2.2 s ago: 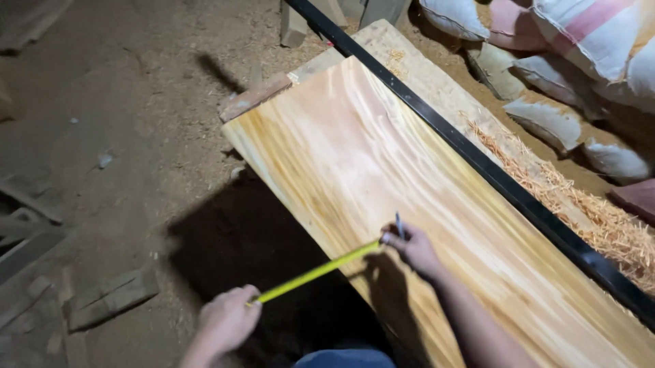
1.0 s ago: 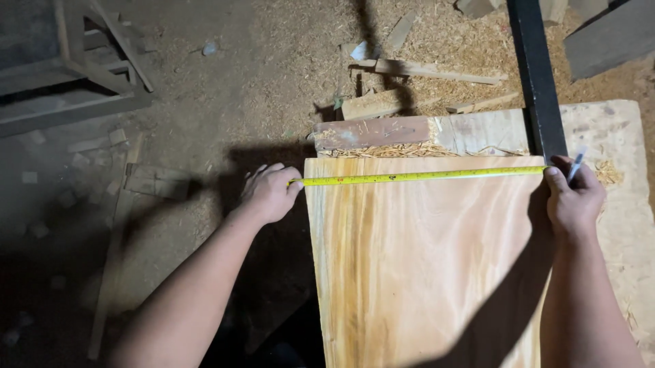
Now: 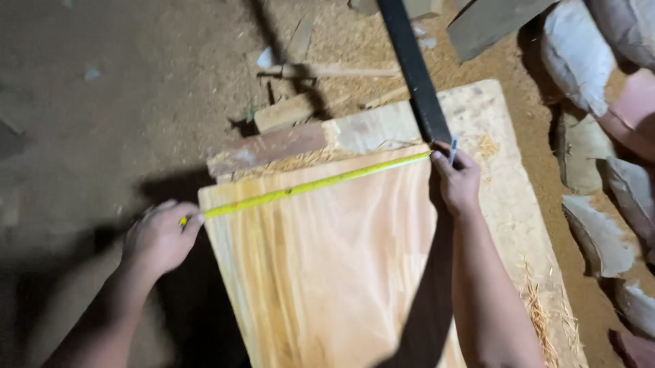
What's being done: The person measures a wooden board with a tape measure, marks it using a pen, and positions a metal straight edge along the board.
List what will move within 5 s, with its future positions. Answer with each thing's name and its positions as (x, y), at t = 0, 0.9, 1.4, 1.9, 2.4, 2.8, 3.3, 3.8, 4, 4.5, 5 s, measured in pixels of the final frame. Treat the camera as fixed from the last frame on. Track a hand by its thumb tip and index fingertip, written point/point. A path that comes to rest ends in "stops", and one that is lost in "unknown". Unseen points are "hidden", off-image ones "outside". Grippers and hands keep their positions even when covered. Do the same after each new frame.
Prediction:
yellow tape measure: (305, 188) (315, 181) (315, 181) (315, 181) (316, 181) (317, 179) (301, 186) (298, 185) (299, 183) (304, 179) (307, 177)
clear ballpoint pen: (452, 152) (447, 142) (448, 140) (449, 140) (448, 141) (449, 140) (442, 150) (442, 147) (437, 143) stops
left hand: (198, 220)/(194, 217) (200, 216)/(197, 216) (198, 218)/(196, 215) (198, 218)/(197, 214) (200, 218)/(197, 215) (200, 218)/(198, 216) (194, 217)/(188, 215) (192, 218)/(185, 211) (193, 215)/(191, 210) (190, 211)/(185, 207) (191, 211)/(183, 207)
right hand: (434, 157)/(435, 148) (430, 148)/(431, 141) (431, 147)/(432, 142) (432, 148)/(432, 142) (432, 149)/(431, 144) (431, 149)/(430, 144) (428, 152)/(426, 148) (425, 151)/(425, 148) (422, 152)/(421, 151) (423, 147)/(422, 143) (423, 145)/(422, 142)

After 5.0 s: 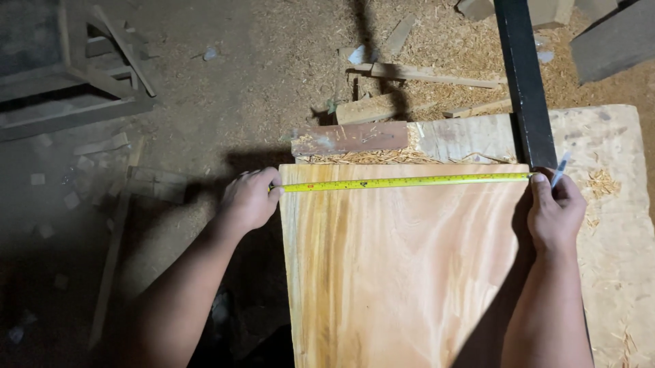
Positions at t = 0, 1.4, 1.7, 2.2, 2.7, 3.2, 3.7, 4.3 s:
yellow tape measure: (397, 182) (399, 181) (397, 181) (389, 184) (385, 181) (367, 182) (363, 186) (351, 184)
clear ballpoint pen: (559, 172) (557, 170) (557, 171) (552, 182) (556, 171) (603, 211) (581, 225) (573, 224)
left hand: (280, 190)/(275, 185) (281, 190)/(277, 184) (281, 189)/(278, 183) (278, 192)/(278, 182) (278, 190)/(275, 186) (271, 192)/(269, 183) (265, 200)/(266, 178) (256, 195)/(253, 182)
right hand: (538, 176)/(537, 172) (536, 175)/(536, 170) (538, 176)/(539, 171) (535, 182)/(537, 176) (533, 174)/(540, 170) (607, 197)/(576, 190) (557, 188)/(559, 187) (547, 189)/(556, 193)

